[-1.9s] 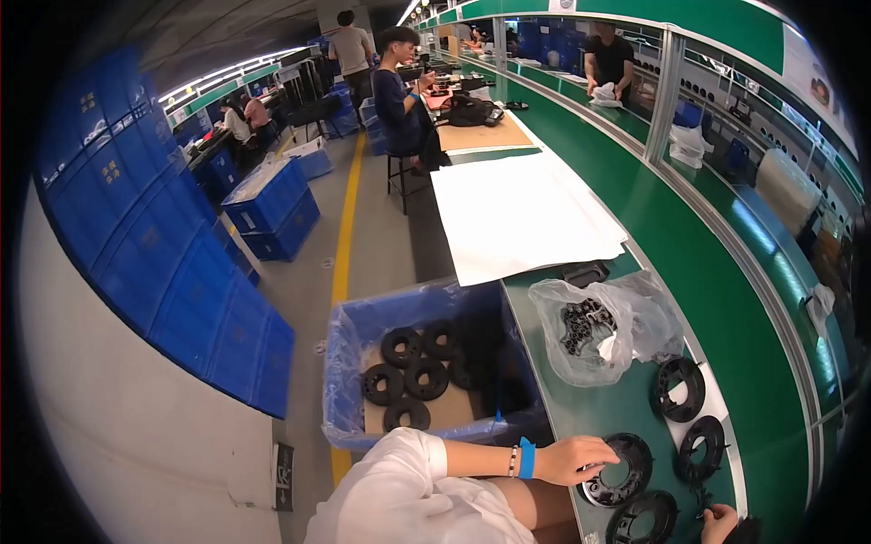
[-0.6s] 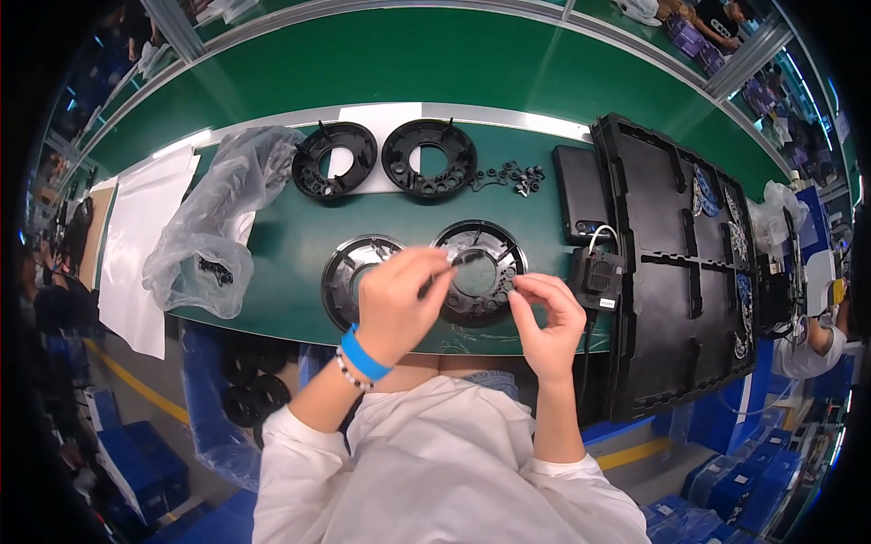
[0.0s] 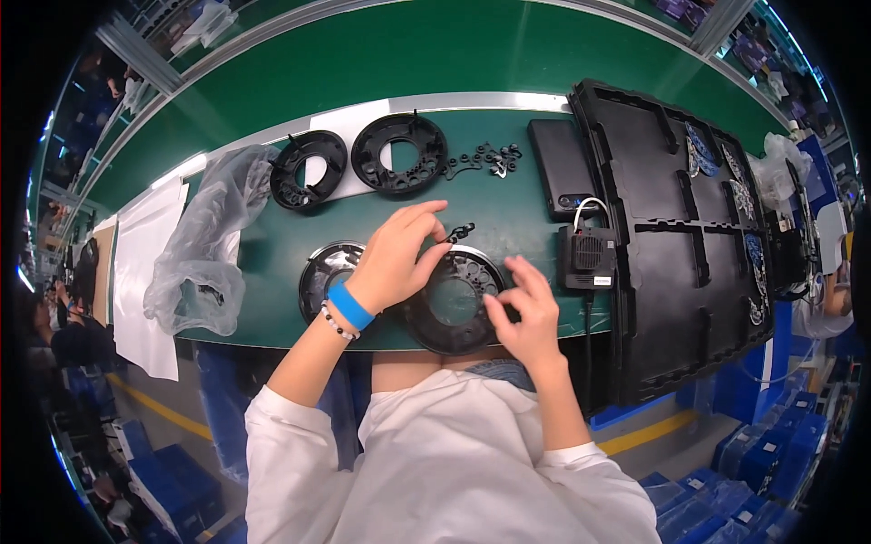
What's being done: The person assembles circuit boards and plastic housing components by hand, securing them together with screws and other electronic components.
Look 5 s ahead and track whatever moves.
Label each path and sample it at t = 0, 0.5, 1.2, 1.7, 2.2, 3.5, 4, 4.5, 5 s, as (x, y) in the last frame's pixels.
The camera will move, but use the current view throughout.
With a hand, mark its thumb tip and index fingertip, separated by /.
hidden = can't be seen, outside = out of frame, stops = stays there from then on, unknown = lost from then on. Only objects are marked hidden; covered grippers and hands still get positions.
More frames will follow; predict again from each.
black plastic ring housing: (456, 299) (458, 307) (458, 305) (458, 300) (467, 283) stops
black plastic button strip: (460, 233) (486, 278) (481, 285) (480, 279) hidden hidden hidden hidden hidden
black plastic button strip: (501, 159) (501, 159) (501, 159) (501, 159) (507, 162) (543, 132) (553, 128) (483, 132) (379, 284)
black plastic button strip: (487, 155) (487, 155) (487, 155) (487, 155) (495, 158) (538, 134) (548, 130) (474, 137) (415, 279)
left hand: (442, 242)/(436, 235) (468, 286)/(469, 279) (452, 298)/(465, 285) (459, 298)/(464, 283) (439, 352)/(460, 334) (370, 325)/(367, 309) (410, 328)/(394, 317) (371, 355)/(353, 328) (385, 321)/(358, 273)
right hand: (488, 299)/(501, 299) (485, 317)/(529, 266) (489, 316)/(495, 298) (492, 311)/(496, 297) (509, 172)/(513, 150) (554, 137)/(550, 109) (545, 135)/(547, 112) (497, 138)/(498, 110) (424, 311)/(405, 257)

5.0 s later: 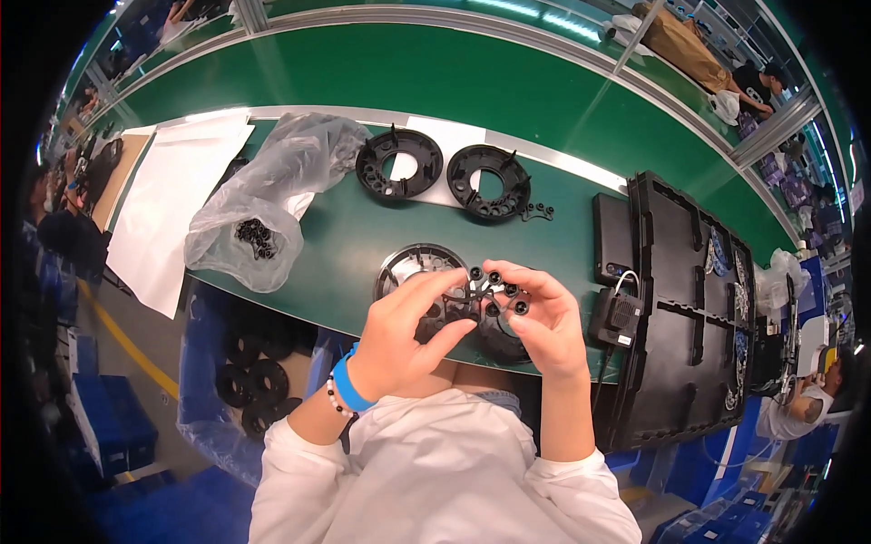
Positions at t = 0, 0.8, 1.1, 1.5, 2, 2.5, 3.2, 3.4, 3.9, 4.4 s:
black plastic button strip: (479, 290) (482, 294) (473, 293) (379, 259) (437, 270) (443, 272) (432, 265) (437, 266) (440, 272) (446, 280)
black plastic button strip: (508, 295) (495, 304) (499, 296) (529, 294) (515, 329) (528, 331) stops
left hand: (468, 324)/(463, 275) (473, 310)/(476, 292) (461, 307)/(461, 294) (371, 271)/(369, 261) (435, 293)/(441, 290) (429, 278)/(437, 274) (432, 264)/(432, 247) (430, 265)/(430, 256) (420, 287)/(435, 276) (422, 296)/(439, 286)
right hand: (509, 324)/(507, 274) (489, 333)/(497, 287) (499, 316)/(499, 278) (542, 313)/(533, 282) (520, 348)/(518, 318) (530, 352)/(529, 321) unknown

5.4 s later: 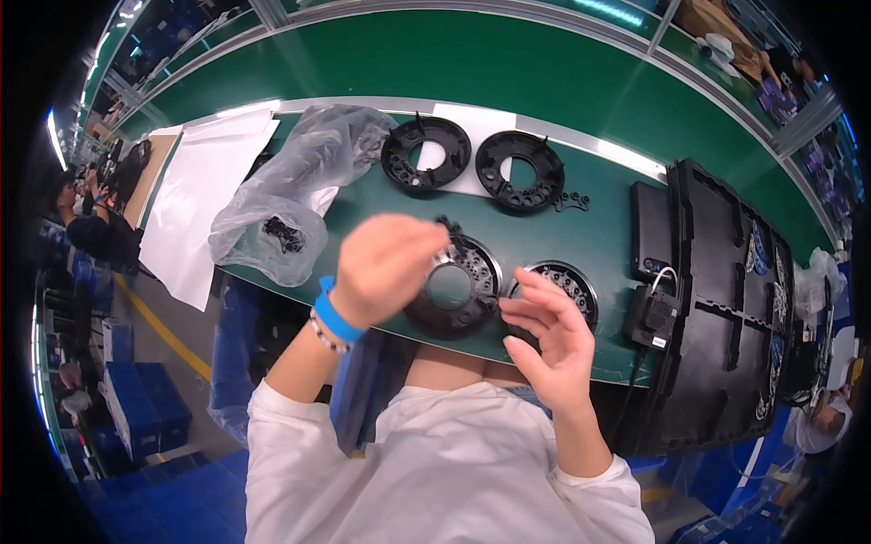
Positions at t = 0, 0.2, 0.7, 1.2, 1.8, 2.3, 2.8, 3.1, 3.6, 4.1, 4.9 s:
black plastic button strip: (446, 227) (386, 184) (384, 171) (396, 165) (406, 180) (410, 180) (413, 183) (401, 178) (407, 184) (412, 182) hidden
left hand: (424, 253)/(440, 239) (387, 196)/(383, 181) (383, 179)/(385, 165) (402, 176)/(405, 165) (397, 179)/(408, 168) (406, 178)/(407, 173) (413, 180)/(408, 171) (402, 169)/(402, 161) (403, 179)/(406, 173) (408, 183)/(408, 175) (334, 242)/(341, 226)
right hand: (503, 344)/(523, 293) (518, 350)/(527, 318) (547, 351)/(549, 337) (593, 334)/(593, 323) (602, 322)/(603, 311) (598, 320)/(599, 310) unknown

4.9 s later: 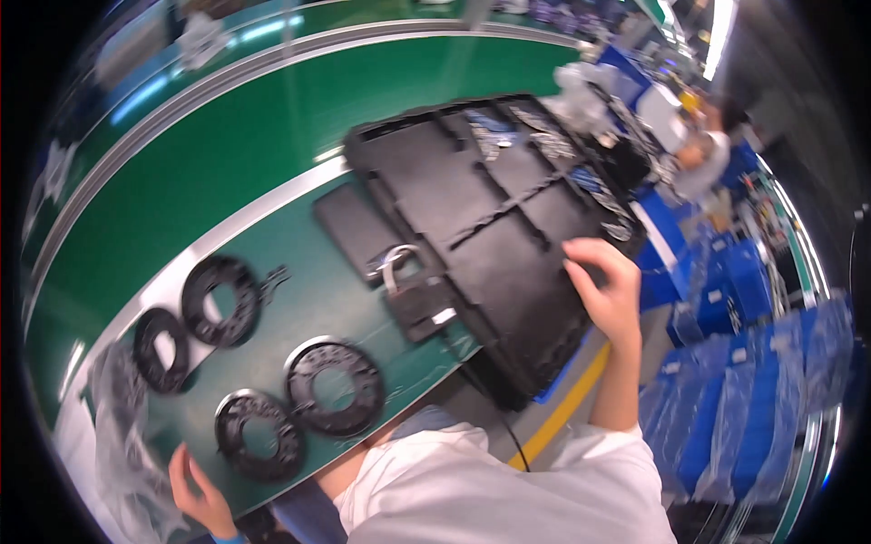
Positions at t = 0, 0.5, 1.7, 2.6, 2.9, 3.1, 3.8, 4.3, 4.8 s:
black plastic ring housing: (335, 388) (335, 388) (335, 388) (335, 388) (335, 388) (335, 388) (327, 385) (338, 378) (278, 410)
curved blue circuit board: (616, 230) (620, 207) (428, 235) (337, 351) (334, 355) (330, 356) (312, 354) (299, 366) (278, 387)
left hand: (185, 462)/(177, 446) (212, 465)/(196, 454) (224, 464)/(208, 452) (229, 461)/(211, 450) unknown
right hand: (575, 266)/(574, 252) (610, 221)/(624, 216) (459, 226)/(450, 199) (345, 332)/(337, 323) (344, 336)/(336, 329) (344, 335)/(335, 330) (338, 349)/(328, 330) (404, 391)/(399, 381) (380, 366)/(359, 363)

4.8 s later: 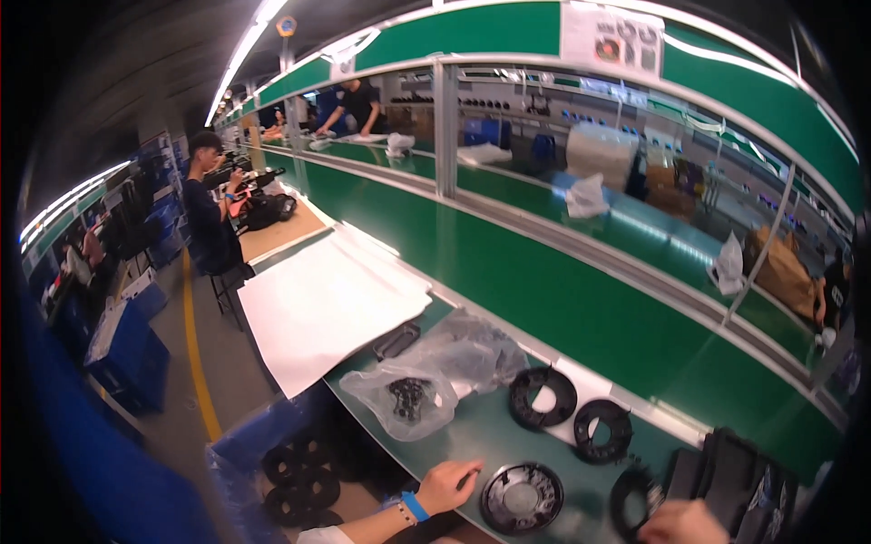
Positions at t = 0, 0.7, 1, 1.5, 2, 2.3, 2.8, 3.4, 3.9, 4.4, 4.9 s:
black plastic ring housing: (636, 505) (651, 358) (635, 357) stops
black plastic button strip: (631, 456) (631, 456) (631, 456) (631, 456) (631, 456) (633, 455) (633, 466) (625, 443) (615, 443) (611, 446) (601, 446)
curved blue circuit board: (655, 498) (663, 346) (646, 352) stops
right hand: (645, 538)/(642, 528) (661, 377)/(659, 376) (671, 353)/(669, 340) (785, 356)/(793, 321) (806, 408)/(823, 361) (641, 464)/(640, 447) (635, 476)/(638, 468) (621, 437)/(623, 424) (615, 434)/(620, 437) (616, 444)/(620, 440) (604, 454)/(605, 443)

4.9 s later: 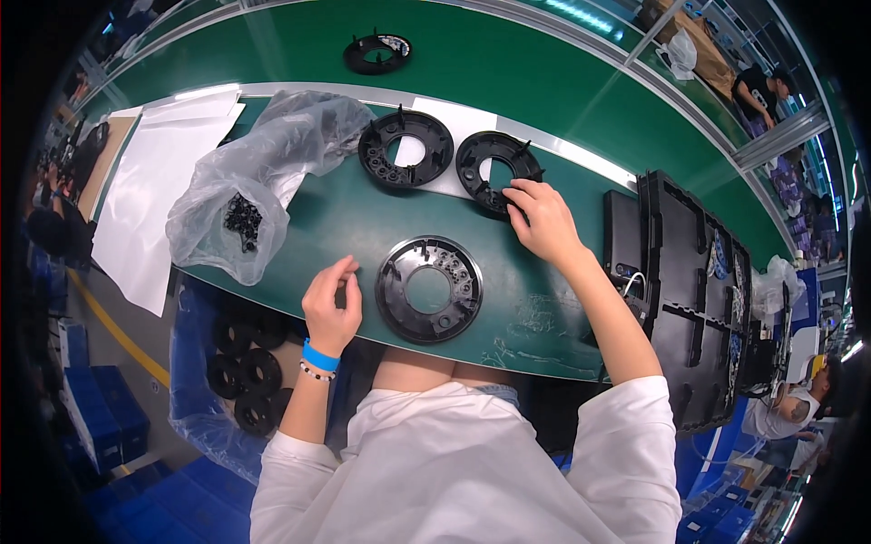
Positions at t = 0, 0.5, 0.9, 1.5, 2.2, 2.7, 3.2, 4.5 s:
black plastic ring housing: (429, 288) (429, 288) (444, 287) (525, 308) (526, 306) (508, 310) (504, 310) hidden
curved blue circuit board: hidden hidden hidden (724, 356) (730, 357) (656, 330) (539, 281) (501, 277)
left hand: (349, 277)/(350, 258) (353, 278)/(352, 256) (377, 287)/(378, 239) (456, 305)/(444, 266) (452, 305)/(448, 276) (456, 318)/(467, 310) (469, 325)/(478, 317) unknown
right hand: (513, 209)/(509, 194) (511, 252)/(508, 227) (666, 326)/(675, 313) (717, 373)/(724, 363) (732, 366)/(731, 367) (668, 322)/(667, 312) (555, 285)/(553, 276) (517, 272)/(506, 260)

